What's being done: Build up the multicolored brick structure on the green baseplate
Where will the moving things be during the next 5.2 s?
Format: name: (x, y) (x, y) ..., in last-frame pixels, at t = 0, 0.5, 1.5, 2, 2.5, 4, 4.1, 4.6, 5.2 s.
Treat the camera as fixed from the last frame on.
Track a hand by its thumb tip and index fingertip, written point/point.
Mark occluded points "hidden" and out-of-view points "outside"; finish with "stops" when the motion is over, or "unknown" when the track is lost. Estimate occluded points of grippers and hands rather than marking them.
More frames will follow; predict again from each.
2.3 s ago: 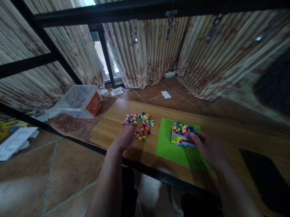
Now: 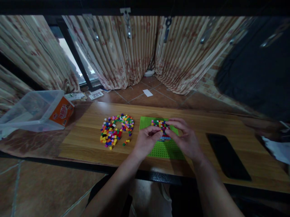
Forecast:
left hand: (162, 132)/(163, 132) (162, 132)/(161, 132) (161, 135)/(164, 137) (159, 129)/(157, 137) (157, 131)/(160, 135) (164, 142)/(169, 135) (164, 143)/(168, 134) (165, 144)/(167, 137) (143, 142)/(144, 139)
right hand: (167, 130)/(165, 124) (163, 133)/(161, 129) (163, 129)/(162, 129) (159, 133)/(157, 129) (162, 134)/(160, 131) (166, 130)/(168, 124) (166, 129)/(168, 125) (166, 130)/(167, 125) (170, 127)/(171, 124)

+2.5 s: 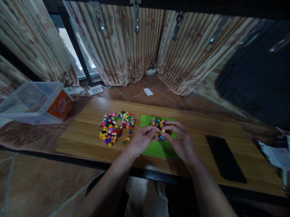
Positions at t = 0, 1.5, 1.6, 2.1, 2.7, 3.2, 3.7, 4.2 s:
small orange-yellow brick: (128, 139) (128, 139) (128, 139) (128, 139) hidden hidden (159, 131) hidden
left hand: (159, 130)/(161, 134) (165, 142)/(169, 134) (165, 142)/(169, 134) (166, 143)/(168, 137) (143, 140)/(145, 138) (129, 135)/(131, 138) (158, 133)/(163, 131) (162, 134)/(164, 129)
right hand: (163, 133)/(162, 131) (167, 129)/(169, 124) (167, 129)/(169, 124) (167, 129)/(168, 124) (171, 127)/(172, 124) (172, 124)/(172, 123) stops

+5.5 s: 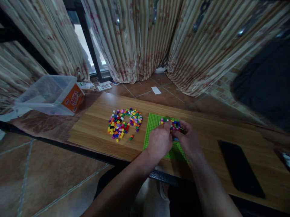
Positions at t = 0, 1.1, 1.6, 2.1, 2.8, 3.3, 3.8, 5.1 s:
pile of loose multicolored bricks: (124, 123) (127, 120) (120, 124) (122, 129) (119, 130) (123, 127) stops
small lime green brick: hidden hidden hidden hidden hidden hidden (130, 112) (165, 135)
left hand: (169, 133)/(172, 124) (127, 115)/(128, 109) (106, 110)/(109, 107) (118, 111)/(123, 108) (109, 107)/(117, 109) (113, 107)/(117, 107) (123, 111)/(125, 110) (167, 140)/(171, 135)
right hand: (173, 130)/(177, 121) (151, 132)/(150, 125) (131, 109)/(130, 106) (126, 110)/(123, 110) (125, 115)/(124, 116) (125, 116)/(125, 117) (131, 113)/(130, 112) (169, 132)/(168, 128)

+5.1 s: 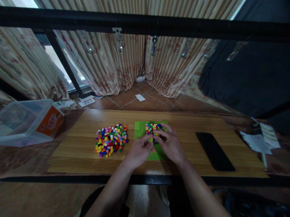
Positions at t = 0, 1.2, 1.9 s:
left hand: (153, 144)/(156, 138) (157, 146)/(160, 143) (151, 143)/(154, 137)
right hand: (154, 136)/(153, 133) (157, 133)/(157, 127) (154, 138)/(157, 130)

